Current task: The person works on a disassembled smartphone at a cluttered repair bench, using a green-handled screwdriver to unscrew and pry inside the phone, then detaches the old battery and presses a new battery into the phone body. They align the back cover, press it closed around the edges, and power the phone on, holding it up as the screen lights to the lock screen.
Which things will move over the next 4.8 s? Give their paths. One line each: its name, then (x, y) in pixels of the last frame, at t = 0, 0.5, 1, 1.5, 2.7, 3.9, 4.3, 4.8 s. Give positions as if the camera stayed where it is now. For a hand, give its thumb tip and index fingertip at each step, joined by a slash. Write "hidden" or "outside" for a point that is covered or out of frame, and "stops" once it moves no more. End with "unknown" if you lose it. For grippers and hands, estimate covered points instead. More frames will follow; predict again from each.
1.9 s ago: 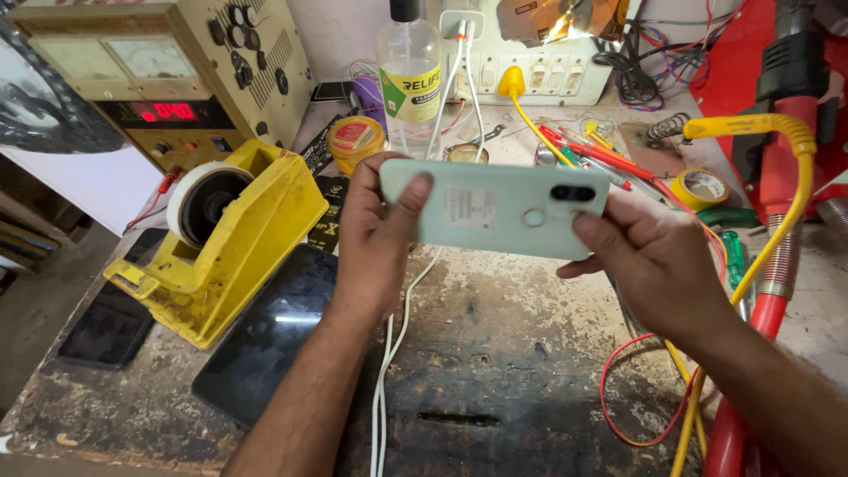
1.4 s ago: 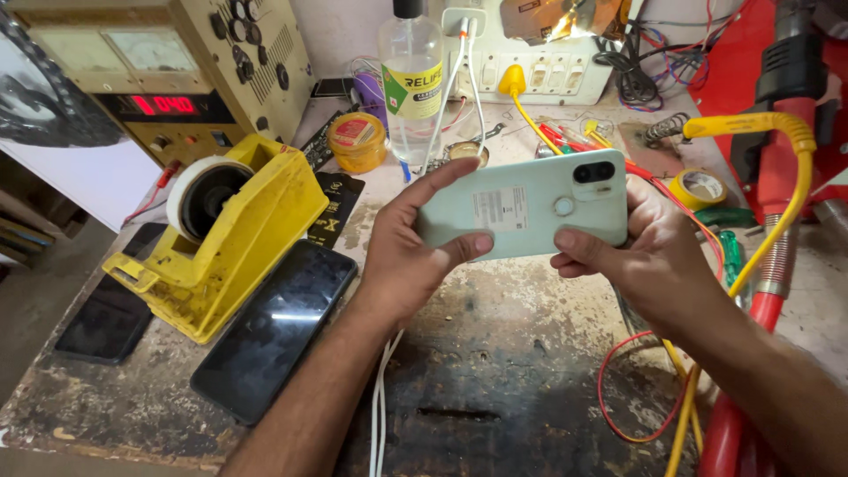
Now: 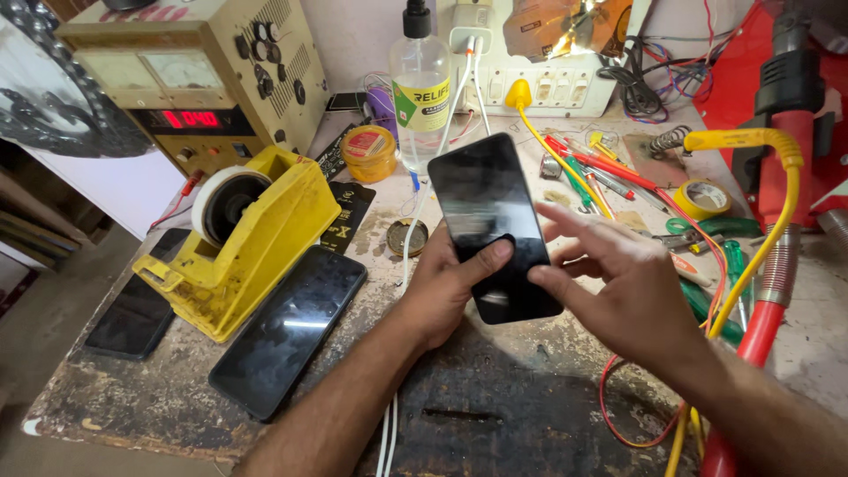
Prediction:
mint-green smartphone: (494, 228) (505, 225) (489, 203) (362, 162) (438, 192) (268, 175) (397, 170) (452, 197)
white charging cable: (395, 408) (395, 408) (395, 408) (395, 408) (497, 321) (588, 230) (367, 391) (292, 359)
left hand: (506, 246)/(503, 213) (514, 249)/(497, 196) (499, 225)/(469, 169) (375, 182)/(327, 132) (437, 202)/(432, 160) (271, 168)/(228, 164) (399, 183)/(383, 154) (445, 204)/(434, 182)
right hand: (542, 276)/(551, 197) (549, 271)/(549, 206) (550, 264)/(557, 185) (490, 409)/(442, 390) (540, 257)/(567, 220) (762, 127)/(817, 52) (549, 259)/(524, 252) (526, 270)/(495, 263)

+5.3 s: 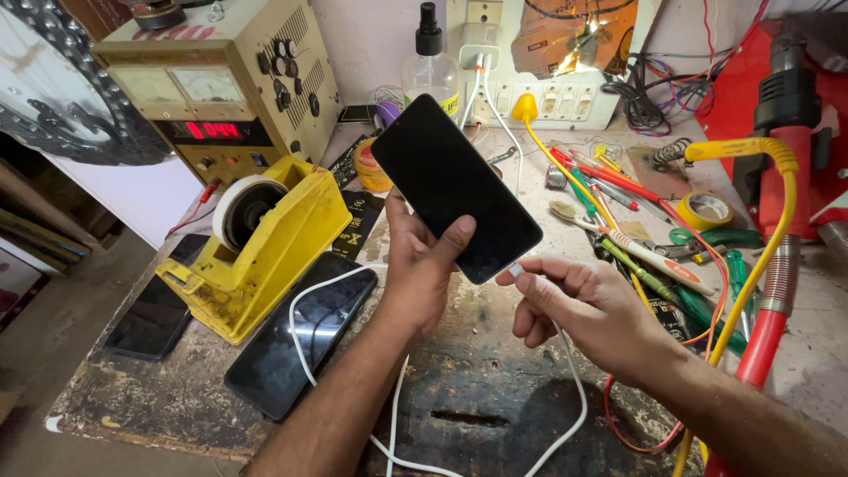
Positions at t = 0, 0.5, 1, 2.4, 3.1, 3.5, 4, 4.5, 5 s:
mint-green smartphone: (456, 188) (467, 193) (498, 220) stops
white charging cable: (302, 360) (306, 362) (321, 364) stops
left hand: (466, 220)/(424, 181) (470, 220)/(444, 180) (411, 203)/(476, 171) (415, 205)/(478, 177) (417, 206)/(480, 179) (418, 204)/(478, 176) (417, 206)/(482, 183) stops
right hand: (527, 281)/(502, 286) (532, 277)/(510, 294) (558, 262)/(544, 253) (552, 269)/(537, 261) (551, 268)/(537, 261) (550, 268)/(536, 258) stops

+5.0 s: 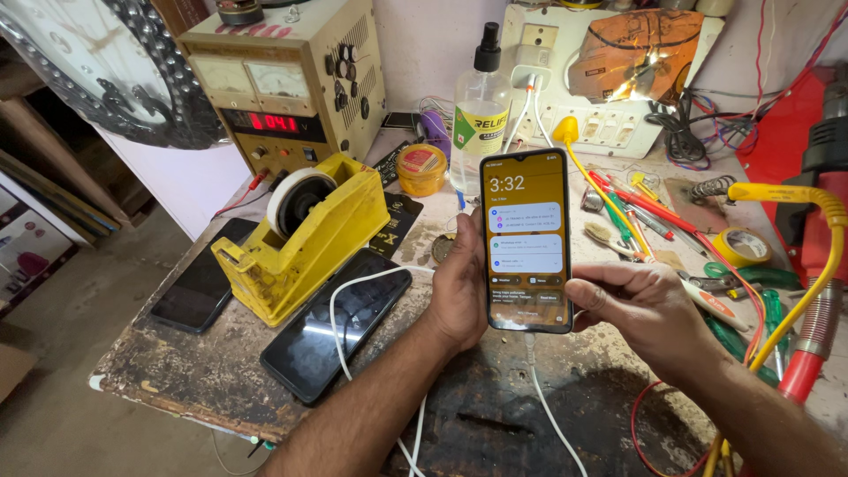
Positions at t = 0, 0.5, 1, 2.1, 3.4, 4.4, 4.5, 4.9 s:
mint-green smartphone: (526, 240) (520, 243) (512, 256) (482, 240) (479, 224) (486, 231) (488, 235) (489, 244)
left hand: (457, 215)/(517, 200) (445, 208)/(524, 201) (434, 207)/(539, 214) (393, 207)/(488, 178) (384, 196)/(480, 161) (401, 200)/(499, 180) (407, 202)/(503, 184) (416, 213)/(487, 184)
right hand: (574, 290)/(556, 279) (576, 292)/(560, 265) (568, 300)/(553, 275) (543, 324)/(532, 351) (566, 315)/(535, 318) (560, 323)/(530, 328) (559, 324)/(534, 333) (556, 320)/(545, 341)

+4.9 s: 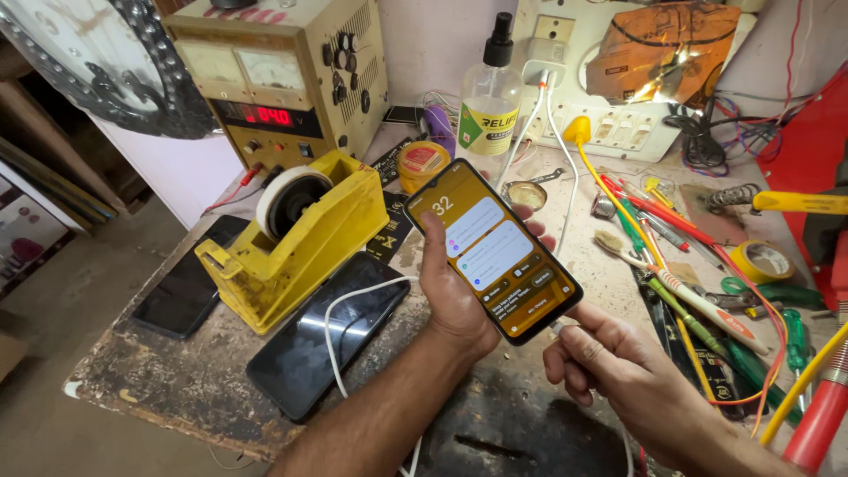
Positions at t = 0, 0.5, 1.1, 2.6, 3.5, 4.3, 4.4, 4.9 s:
mint-green smartphone: (493, 250) (490, 247) (506, 243) (525, 262) stops
left hand: (417, 216)/(493, 187) (422, 217)/(509, 198) (404, 200)/(523, 178) (433, 199)/(562, 208) (439, 198)/(563, 206) stops
right hand: (561, 331)/(548, 352) (575, 324)/(547, 296) (582, 328)/(544, 324) (589, 328)/(551, 319) (588, 326)/(553, 328) stops

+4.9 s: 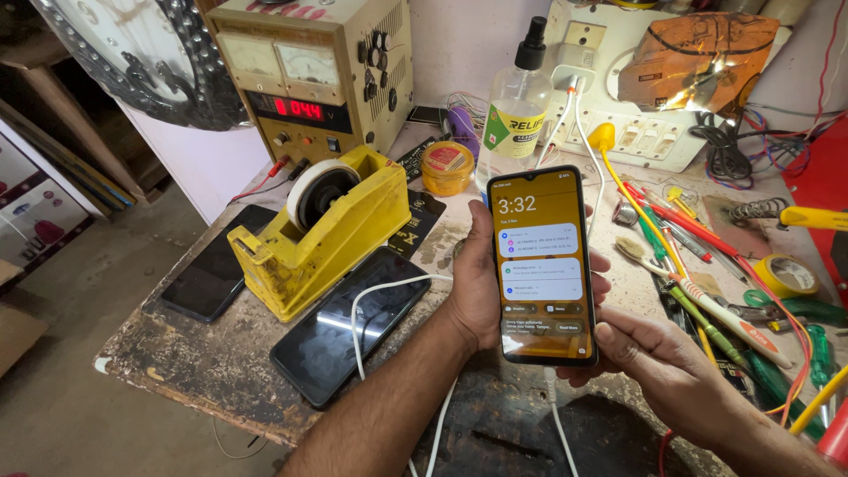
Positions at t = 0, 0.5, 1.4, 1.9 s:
mint-green smartphone: (542, 266) (527, 246) (516, 244) (524, 246)
left hand: (463, 199)/(584, 209) (450, 195)/(556, 200) (448, 197)/(540, 183) (446, 191)/(559, 186)
right hand: (603, 332)/(567, 332) (605, 303)/(564, 321) (578, 352)/(562, 367) (573, 355)/(549, 354)

